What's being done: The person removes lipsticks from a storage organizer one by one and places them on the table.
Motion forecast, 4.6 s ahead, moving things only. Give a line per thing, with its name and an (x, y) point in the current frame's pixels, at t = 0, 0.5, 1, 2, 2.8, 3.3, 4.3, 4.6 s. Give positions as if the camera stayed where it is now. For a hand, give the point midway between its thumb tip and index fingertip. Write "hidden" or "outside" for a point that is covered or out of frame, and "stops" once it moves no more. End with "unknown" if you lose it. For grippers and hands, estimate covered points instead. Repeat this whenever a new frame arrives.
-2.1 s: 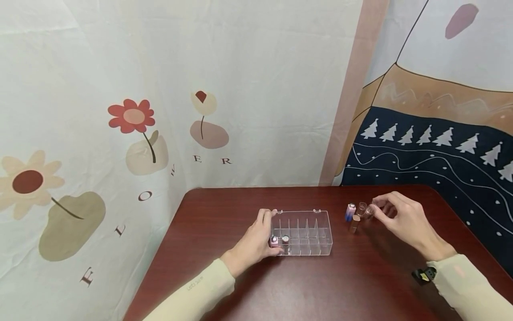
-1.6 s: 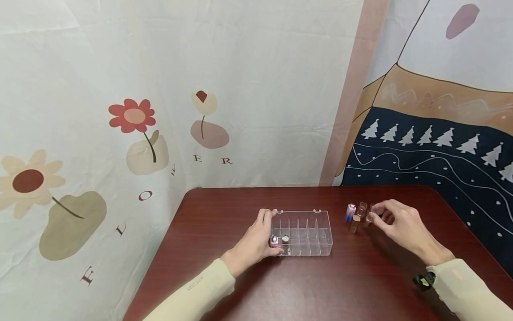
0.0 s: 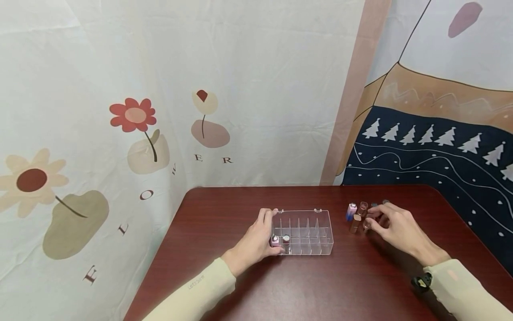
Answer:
right hand: (362, 219) (362, 215) (352, 213) (308, 223) (290, 231) (284, 235) (278, 240) (278, 240)

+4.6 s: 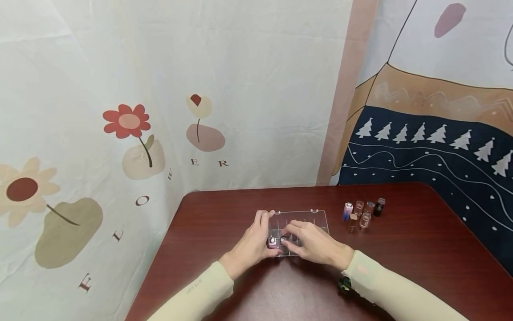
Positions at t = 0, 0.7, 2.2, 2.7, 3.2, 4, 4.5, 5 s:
clear lipstick with round silver top: (284, 243) (284, 242) (297, 232) (309, 225) (325, 216) (349, 209) (361, 205) (371, 204)
right hand: (275, 241) (275, 242) (291, 228) (304, 221) (320, 214) (347, 205) (362, 200) (371, 199)

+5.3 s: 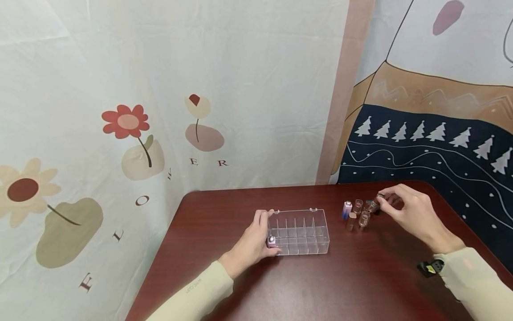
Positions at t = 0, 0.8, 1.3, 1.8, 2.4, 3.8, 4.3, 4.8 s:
clear lipstick with round silver top: (374, 204) (377, 214) (375, 219) stops
right hand: (374, 199) (375, 209) (373, 213) (372, 215) (370, 216) (369, 212) (360, 211) (346, 210)

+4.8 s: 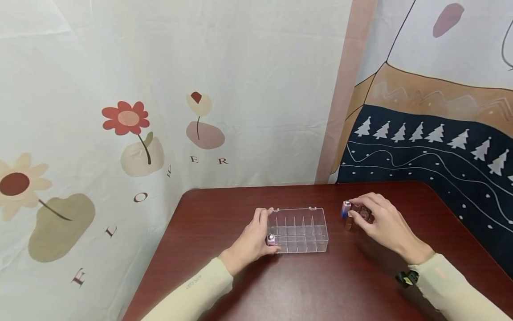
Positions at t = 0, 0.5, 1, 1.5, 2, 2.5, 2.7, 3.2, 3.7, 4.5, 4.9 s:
right hand: (345, 210) (328, 213) (303, 220) (289, 228) (277, 235) (267, 241) (265, 241) (264, 242) (265, 242) (266, 239) (267, 236)

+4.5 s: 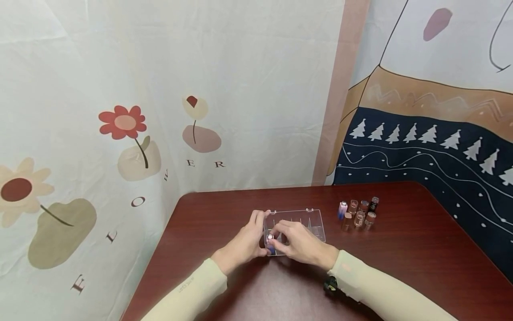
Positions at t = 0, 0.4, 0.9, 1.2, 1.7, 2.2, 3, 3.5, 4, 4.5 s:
pink and blue gradient lipstick: (271, 243) (272, 241) (275, 237) (280, 234) (296, 226) (314, 218) (338, 208) (356, 202) (372, 198) (382, 201)
right hand: (263, 241) (265, 238) (268, 235) (274, 232) (291, 226) (309, 218) (334, 206) (354, 200) (371, 196) (382, 197)

